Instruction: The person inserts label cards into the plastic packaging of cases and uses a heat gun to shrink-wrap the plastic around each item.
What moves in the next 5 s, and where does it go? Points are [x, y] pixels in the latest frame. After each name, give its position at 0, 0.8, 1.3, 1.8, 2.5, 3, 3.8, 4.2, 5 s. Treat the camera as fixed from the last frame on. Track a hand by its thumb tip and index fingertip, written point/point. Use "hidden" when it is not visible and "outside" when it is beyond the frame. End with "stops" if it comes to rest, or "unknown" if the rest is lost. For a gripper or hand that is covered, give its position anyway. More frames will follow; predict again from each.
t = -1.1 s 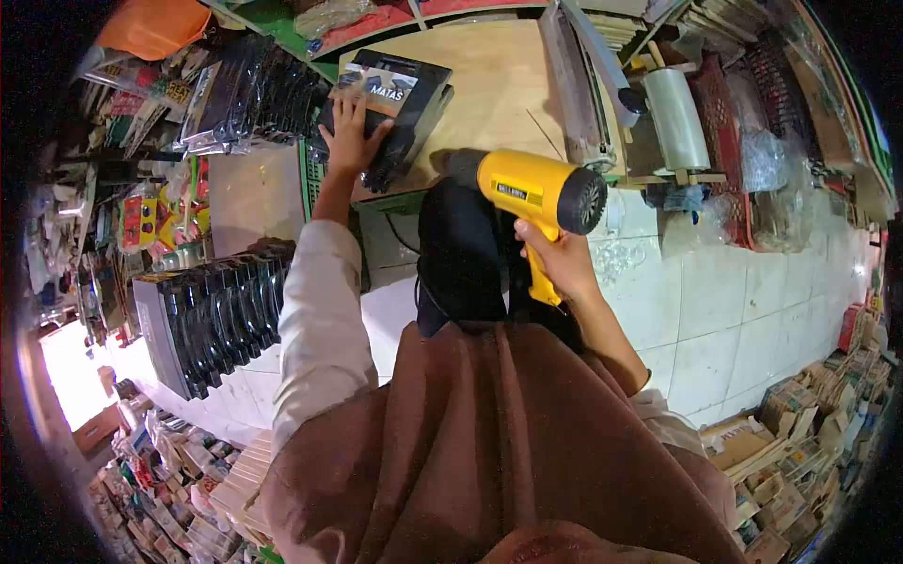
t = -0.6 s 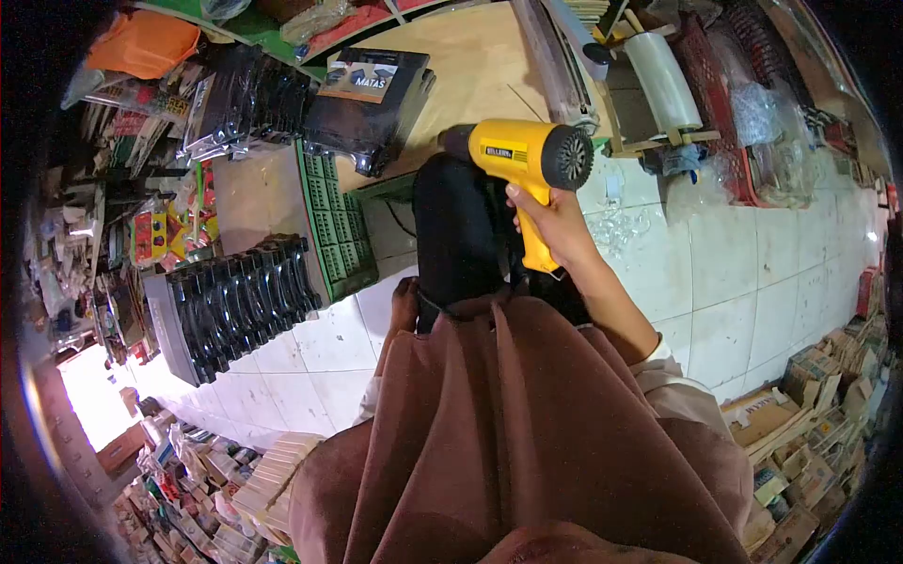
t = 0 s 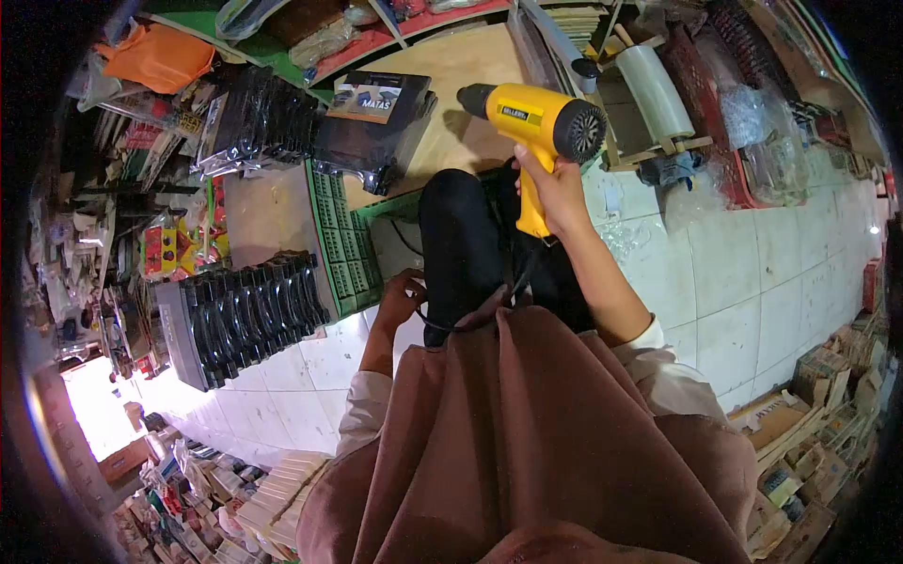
yellow heat gun: [533, 120] [533, 117] [523, 131] [411, 124] [494, 47] [484, 49] stops
black case in plastic wrap with MATAS label: [233, 120] [233, 120] [233, 120] [233, 120] [233, 120] [230, 122] [246, 133] [246, 156] [469, 263]
left hand: [426, 295]/[425, 277] [426, 286]/[419, 259] [420, 284]/[418, 261] [397, 273]/[376, 253] [244, 181]/[241, 182] [236, 145]/[246, 164] [218, 168]/[227, 164] [216, 201]/[221, 193] [432, 276]/[393, 229]
right hand: [518, 151]/[520, 147] [518, 146]/[520, 143] [506, 172]/[510, 165] [398, 181]/[408, 164] [485, 59]/[473, 73] [467, 55]/[466, 72] [515, 110]/[529, 110] [514, 121]/[522, 117] [499, 228]/[499, 180]

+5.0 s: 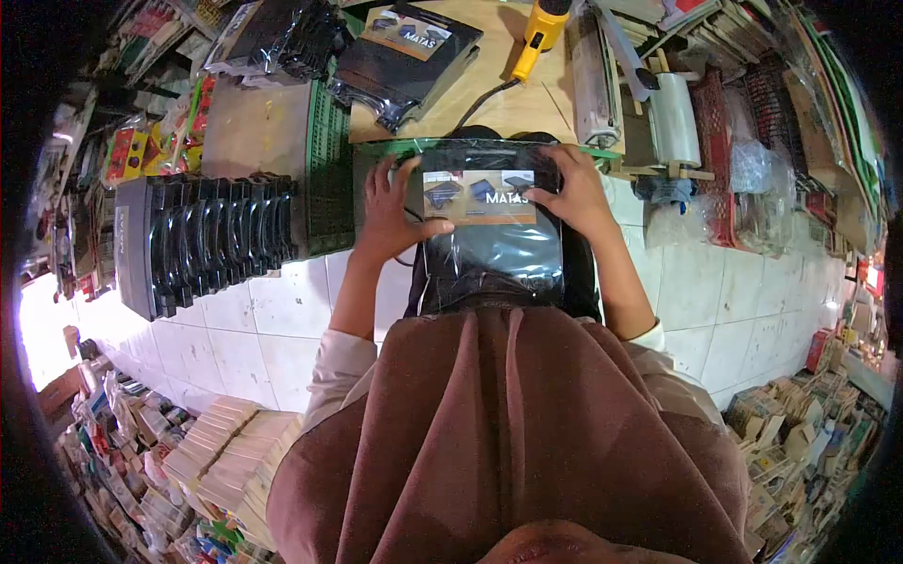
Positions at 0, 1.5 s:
yellow heat gun: [545, 25] [574, 1]
black case in plastic wrap with MATAS label: [490, 223] [378, 154]
left hand: [448, 227]/[418, 166] [316, 164]/[339, 152]
right hand: [533, 195]/[546, 150] [573, 19]/[546, 22]

